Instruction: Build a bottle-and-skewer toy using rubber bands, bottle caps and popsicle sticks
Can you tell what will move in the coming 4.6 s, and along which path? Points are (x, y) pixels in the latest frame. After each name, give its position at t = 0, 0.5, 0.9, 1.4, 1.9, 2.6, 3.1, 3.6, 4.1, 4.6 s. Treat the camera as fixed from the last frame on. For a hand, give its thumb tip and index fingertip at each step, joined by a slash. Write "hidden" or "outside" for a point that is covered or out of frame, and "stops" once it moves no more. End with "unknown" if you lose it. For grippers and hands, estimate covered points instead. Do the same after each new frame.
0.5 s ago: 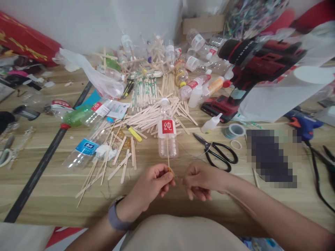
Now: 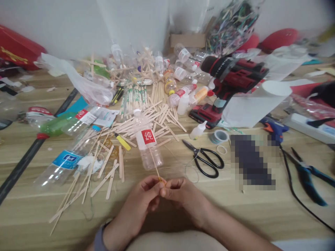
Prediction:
clear red-label bottle with skewer: (148, 140) (157, 137) (157, 137) (163, 135) (157, 131) (158, 139) (154, 140) (166, 138) (160, 140) (173, 139)
thin tan string: (192, 171) (192, 171) (192, 173) (193, 173) (192, 174) (192, 168) (193, 173) (177, 192) (188, 165) (191, 167)
left hand: (168, 181)/(164, 186) (163, 190)/(163, 189) (157, 186)/(161, 190) (157, 182)/(159, 182) (166, 187)/(164, 189) (171, 180)/(165, 185) (174, 179)/(167, 185) (174, 183)/(168, 191) (169, 180)/(168, 188) (161, 187)/(167, 189)
right hand: (157, 189)/(164, 199) (162, 184)/(166, 194) (165, 182)/(168, 194) (171, 187)/(169, 191) (167, 188)/(164, 197) (162, 181)/(163, 185) (175, 190)/(177, 195) (175, 204)/(181, 210) (161, 184)/(165, 200) (164, 176)/(170, 193)

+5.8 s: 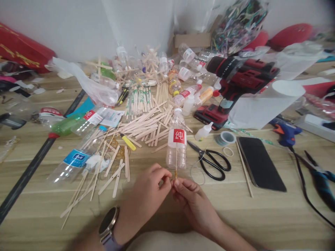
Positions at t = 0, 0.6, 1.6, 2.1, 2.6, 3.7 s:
clear red-label bottle with skewer: (177, 139) (172, 139) (170, 140) (160, 138) (164, 139) (175, 146)
left hand: (165, 178)/(170, 180) (168, 184)/(168, 187) (175, 186)/(171, 190) (177, 181)/(169, 183) (180, 182)/(171, 186) (179, 189)/(171, 192)
right hand: (174, 180)/(174, 191) (168, 187)/(171, 202) (167, 187)/(167, 201) (168, 182)/(168, 189) (172, 187)/(183, 198) unknown

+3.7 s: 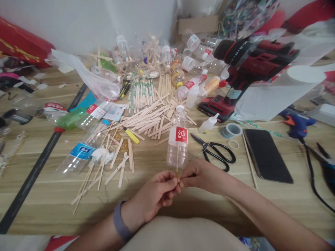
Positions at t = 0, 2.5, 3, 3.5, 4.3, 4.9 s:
clear red-label bottle with skewer: (178, 138) (159, 138) (165, 139) (168, 146) (146, 162) (141, 162)
thin tan string: hidden (201, 165) (201, 165) (201, 165) (177, 159) (185, 160)
left hand: (183, 180)/(175, 183) (170, 177)/(165, 189) (169, 185)/(165, 197) (158, 189)/(159, 193) (142, 140)/(155, 148) (130, 144)/(147, 142)

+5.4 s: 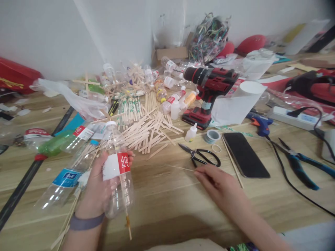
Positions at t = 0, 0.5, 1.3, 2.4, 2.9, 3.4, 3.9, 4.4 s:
clear red-label bottle with skewer: (117, 168) (116, 163) (114, 156) stops
thin tan string: (187, 169) (210, 160) (195, 162) (168, 185) (161, 182) (157, 184) (156, 182) (157, 180)
right hand: (196, 172)/(194, 177) (227, 165)/(225, 166) (212, 170)/(210, 170) (176, 188)/(176, 195) (182, 184)/(177, 190) (178, 190)/(175, 196) (177, 188)/(176, 197) (175, 185)/(175, 195)

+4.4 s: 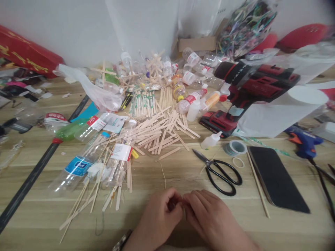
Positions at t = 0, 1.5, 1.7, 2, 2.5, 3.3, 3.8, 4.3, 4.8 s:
clear red-label bottle with skewer: (121, 154) (109, 148) (109, 148) (113, 150) stops
thin tan string: (165, 187) (188, 182) (186, 181) (182, 183) (176, 192) (168, 174) (170, 173) (185, 179) (185, 177)
black scissors: (218, 172) hidden hidden hidden hidden (235, 190) (235, 235) (218, 226) (223, 220)
left hand: (180, 206)/(183, 210) (116, 156)/(99, 141) (117, 154)/(100, 141) (139, 167)/(131, 150) (184, 200)/(188, 205) (176, 179)/(173, 188) (178, 175)/(178, 183) (189, 176)/(186, 184) (189, 178)/(190, 185)
right hand: (186, 199)/(184, 209) (207, 195)/(205, 201) (208, 197)/(206, 204) (203, 197)/(199, 206) (190, 202)/(189, 210) (240, 196)/(231, 179) outside/(206, 225) (236, 237)/(191, 222) (239, 229)/(192, 212)

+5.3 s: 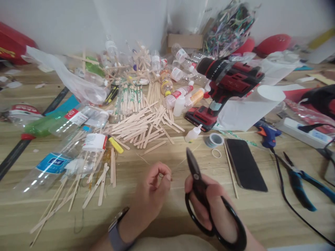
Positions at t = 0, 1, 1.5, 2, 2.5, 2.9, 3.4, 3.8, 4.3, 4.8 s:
thin tan string: (170, 174) (165, 165) (161, 170) (164, 171) (165, 173) (165, 175) (142, 170) stops
black scissors: (207, 199) (174, 184) stops
small white plastic ring: (216, 153) (210, 152) (169, 170) (166, 170) (167, 175) (168, 177) (170, 181) hidden hidden hidden
left hand: (167, 172)/(169, 180) (162, 163)/(162, 169) (171, 169)/(170, 176) (170, 171)/(168, 180) (167, 175)/(169, 180) (162, 177)/(170, 177) (166, 180)/(173, 181) (167, 183)/(175, 183) (167, 179)/(171, 185) (167, 179)/(170, 182)
right hand: (205, 185)/(182, 191) (210, 156)/(209, 159) (174, 172)/(171, 180) (172, 171)/(167, 174) (175, 170)/(170, 175) (174, 170)/(168, 176) (175, 169)/(168, 173) (174, 171)/(167, 173) (172, 164)/(170, 167) (167, 159)/(166, 166)

